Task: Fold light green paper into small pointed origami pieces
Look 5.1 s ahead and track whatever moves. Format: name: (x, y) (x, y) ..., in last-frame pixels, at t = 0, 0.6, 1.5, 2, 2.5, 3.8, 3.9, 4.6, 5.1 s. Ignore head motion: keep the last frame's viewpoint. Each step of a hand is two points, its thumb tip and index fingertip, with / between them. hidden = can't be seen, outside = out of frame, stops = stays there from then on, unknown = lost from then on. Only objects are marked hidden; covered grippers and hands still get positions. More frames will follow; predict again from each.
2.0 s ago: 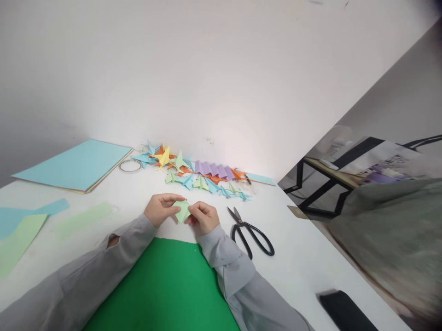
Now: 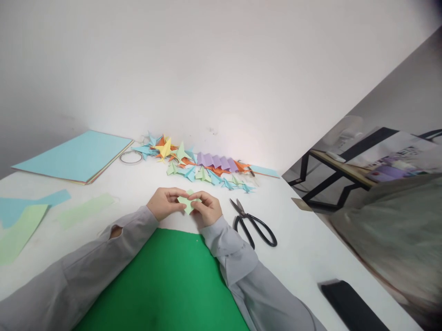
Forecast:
left hand: (189, 208)/(190, 197) (188, 205)/(189, 196) (190, 204)/(185, 198) (188, 201)/(181, 198) (188, 199)/(180, 197) (186, 203)/(187, 191) (186, 202)/(187, 193) stops
right hand: (192, 203)/(190, 200) (191, 202)/(189, 198) (190, 199)/(190, 198) (182, 209)/(188, 197) (184, 209)/(188, 196) (194, 200)/(193, 194) (191, 202)/(192, 195) stops

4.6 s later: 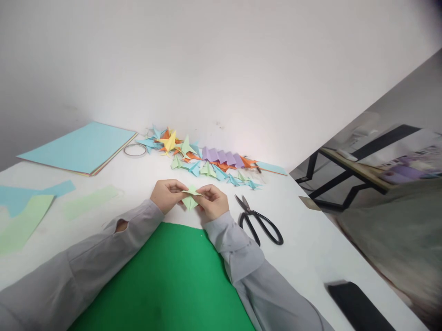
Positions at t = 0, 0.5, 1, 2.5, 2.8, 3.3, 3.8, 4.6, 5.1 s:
left hand: (194, 196)/(188, 191) (192, 193)/(191, 191) (193, 194)/(194, 190) (192, 189)/(191, 186) (191, 195)/(191, 191) (193, 183)/(193, 190) (195, 186)/(194, 193) (199, 193)/(193, 192) (197, 197)/(193, 188)

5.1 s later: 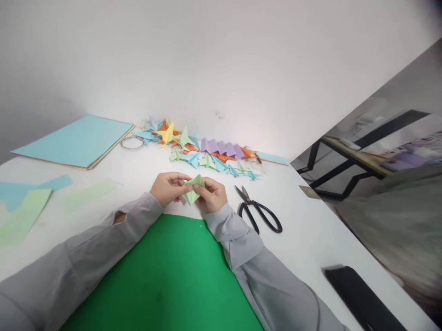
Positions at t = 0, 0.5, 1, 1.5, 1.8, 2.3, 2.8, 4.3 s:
left hand: (196, 188)/(192, 180) (194, 186)/(193, 178) (191, 179)/(193, 177) (195, 186)/(191, 180) (194, 187)/(191, 180) (190, 184)/(190, 180) stops

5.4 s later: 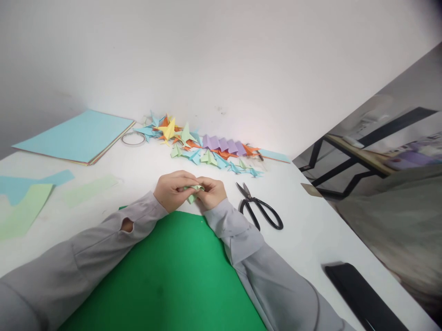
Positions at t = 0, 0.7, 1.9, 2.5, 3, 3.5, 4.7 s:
left hand: (196, 187)/(200, 186) (196, 189)/(198, 189) (187, 183)/(191, 183) (185, 186)/(187, 184) (183, 185)/(187, 181) (193, 186)/(201, 181) (195, 190)/(201, 192)

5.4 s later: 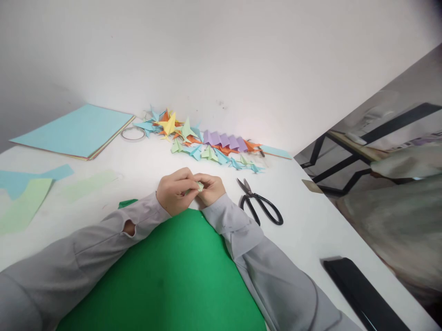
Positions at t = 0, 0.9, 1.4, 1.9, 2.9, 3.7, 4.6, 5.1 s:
left hand: (197, 187)/(200, 192) (201, 192)/(206, 189) (202, 191)/(202, 192) (205, 194)/(204, 189) (201, 191)/(199, 196) (197, 188)/(203, 190) (193, 177)/(194, 174) (194, 175)/(191, 181)
right hand: (192, 190)/(185, 183) (188, 188)/(188, 184) (187, 189)/(187, 184) (186, 190)/(186, 185) (185, 191)/(186, 185) (189, 188)/(187, 180) (190, 179)/(192, 176) (187, 186)/(189, 184)

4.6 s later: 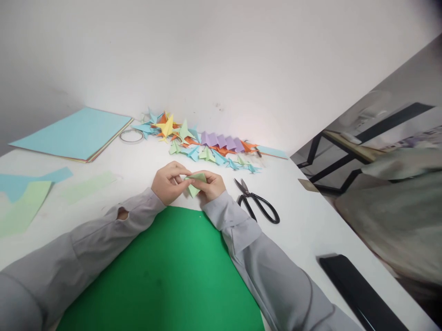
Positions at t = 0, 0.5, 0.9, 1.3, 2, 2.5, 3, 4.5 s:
light green folded origami paper: (195, 183) (193, 186) (190, 191) (198, 180) (192, 183) (194, 182) (189, 175) (188, 178)
right hand: (188, 180)/(190, 177) (185, 187)/(187, 185) (182, 189)/(188, 192) (191, 178)/(192, 177) (189, 179)/(190, 174) (192, 178)/(190, 176) (197, 172)/(194, 169) (190, 177)/(194, 174)

